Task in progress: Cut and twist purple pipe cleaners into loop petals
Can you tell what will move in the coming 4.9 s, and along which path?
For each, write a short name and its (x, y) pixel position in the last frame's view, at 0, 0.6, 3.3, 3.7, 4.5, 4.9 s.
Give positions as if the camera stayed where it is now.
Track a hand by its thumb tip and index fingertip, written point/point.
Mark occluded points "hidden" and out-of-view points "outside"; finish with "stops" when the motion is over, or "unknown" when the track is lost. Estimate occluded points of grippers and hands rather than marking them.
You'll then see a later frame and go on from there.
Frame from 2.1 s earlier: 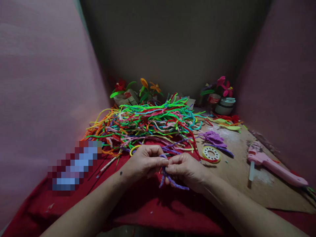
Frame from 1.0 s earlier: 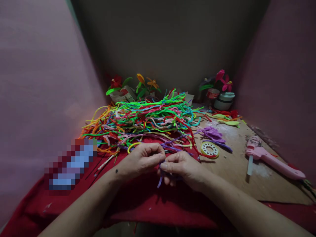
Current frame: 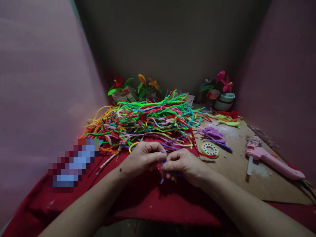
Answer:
purple pipe cleaner petal: (163, 165) (164, 159) (176, 145) (174, 146) (179, 143) (177, 143)
left hand: (167, 155)/(165, 159) (165, 152)/(163, 156) (154, 180)/(152, 159) (165, 160)/(169, 160) (160, 137)/(158, 141) (178, 155)/(175, 159)
right hand: (162, 167)/(166, 172) (161, 161)/(164, 170) (171, 148)/(176, 153) (170, 152)/(172, 156) (174, 143)/(173, 147) (173, 148)/(173, 151)

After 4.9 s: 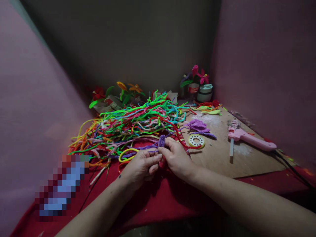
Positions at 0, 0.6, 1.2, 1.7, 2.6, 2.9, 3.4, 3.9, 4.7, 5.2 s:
purple pipe cleaner petal: (161, 143) (156, 146) (156, 156) (154, 152) (160, 146) (160, 145) (160, 148) (158, 147) (162, 144) (175, 120)
left hand: (163, 154)/(162, 159) (146, 146)/(148, 143) (155, 153)/(155, 156) (148, 143)/(149, 148) (156, 153)/(157, 154) (154, 157)/(158, 154) (156, 156)/(156, 162) (145, 143)/(149, 150) (152, 157)/(155, 150) (167, 127)/(164, 129)
right hand: (159, 148)/(159, 151) (156, 150)/(155, 154) (155, 161)/(161, 166) (153, 156)/(161, 163) (158, 150)/(161, 155) (157, 150)/(163, 152) (159, 152)/(160, 156) (157, 150)/(158, 154) (159, 151)/(165, 154) (158, 143)/(159, 147)

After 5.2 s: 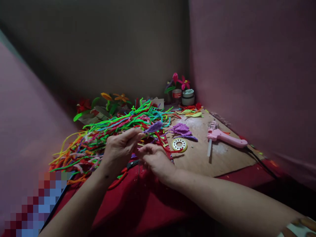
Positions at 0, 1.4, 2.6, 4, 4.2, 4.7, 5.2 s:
purple pipe cleaner: hidden hidden (149, 145) (132, 159) (138, 163) (136, 166) (138, 155)
left hand: (143, 137)/(143, 138) (129, 152)/(131, 156) (131, 161)/(135, 157) (129, 158)/(134, 147) (132, 164)/(138, 160) (138, 165)/(145, 163) (135, 155)/(140, 152)
right hand: (136, 153)/(139, 156) (135, 189)/(139, 191) (138, 156)/(135, 146) (170, 120)/(165, 119) (169, 122)/(165, 120) (161, 125)/(158, 124) (137, 149)/(135, 154)

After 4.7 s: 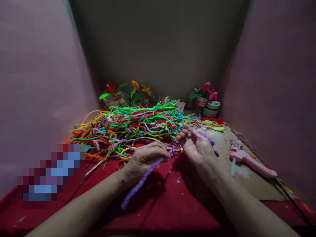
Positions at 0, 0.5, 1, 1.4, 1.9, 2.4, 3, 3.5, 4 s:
purple pipe cleaner: (160, 160) (163, 150) (159, 149) (158, 155) (156, 151) (155, 149) stops
left hand: (166, 160)/(172, 160) (162, 148)/(165, 148) (162, 149)/(162, 157) (161, 151)/(164, 157) (155, 143)/(157, 147) (155, 143)/(156, 151) (161, 150)/(158, 155) (160, 148)/(155, 158) (159, 150)/(157, 157)
right hand: (190, 128)/(188, 126) (165, 144)/(160, 148) (158, 161)/(158, 169) (156, 166)/(155, 177) (162, 153)/(155, 156) (159, 152)/(156, 156) (159, 154)/(159, 161) (158, 154)/(159, 165) (158, 155)/(159, 162)

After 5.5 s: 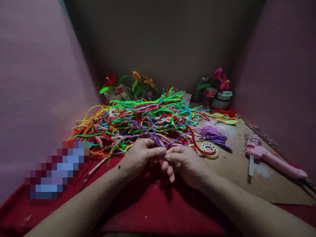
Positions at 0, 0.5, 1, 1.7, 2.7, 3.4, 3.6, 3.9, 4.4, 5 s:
purple pipe cleaner: (160, 144) (161, 147) (161, 147) (163, 153) (164, 154) (159, 153) (158, 156) (159, 156) (156, 155) (161, 156)
left hand: (166, 150)/(165, 156) (167, 147)/(160, 154) (162, 142)/(157, 147) (166, 146)/(159, 152) (166, 146)/(160, 155) unknown
right hand: (166, 157)/(165, 160) (162, 158)/(164, 164) (161, 160)/(165, 167) (165, 154)/(161, 160) (164, 157)/(163, 159) (167, 152)/(168, 158) (167, 152)/(166, 157) (168, 153)/(168, 159) (168, 163)/(170, 173) (172, 152)/(170, 161)

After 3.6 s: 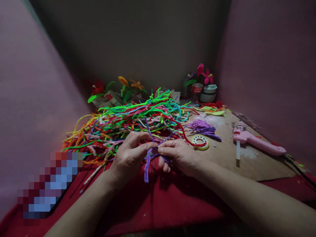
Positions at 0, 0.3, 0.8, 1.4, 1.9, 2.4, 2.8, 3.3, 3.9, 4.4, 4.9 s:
purple pipe cleaner: (150, 155) (150, 155) (147, 155) (150, 155) (155, 152) (152, 150) (152, 151) (156, 158) (154, 157) (155, 162) (159, 160)
left hand: (151, 150)/(156, 146) (151, 150)/(159, 147) (155, 161)/(155, 165) (153, 152)/(153, 148) (159, 150)/(154, 159) (151, 147)/(149, 151) (153, 149)/(149, 158) (152, 151)/(152, 160) (154, 153)/(154, 159) (157, 153)/(154, 156) (156, 150)/(155, 154)
right hand: (157, 150)/(158, 155) (158, 151)/(159, 156) (160, 160)/(163, 170) (160, 149)/(160, 158) (161, 159)/(161, 168) (156, 152)/(157, 160) (159, 153)/(153, 152) (158, 156)/(157, 162) (156, 158)/(156, 163) (155, 159)/(158, 164) (155, 162)/(157, 170)

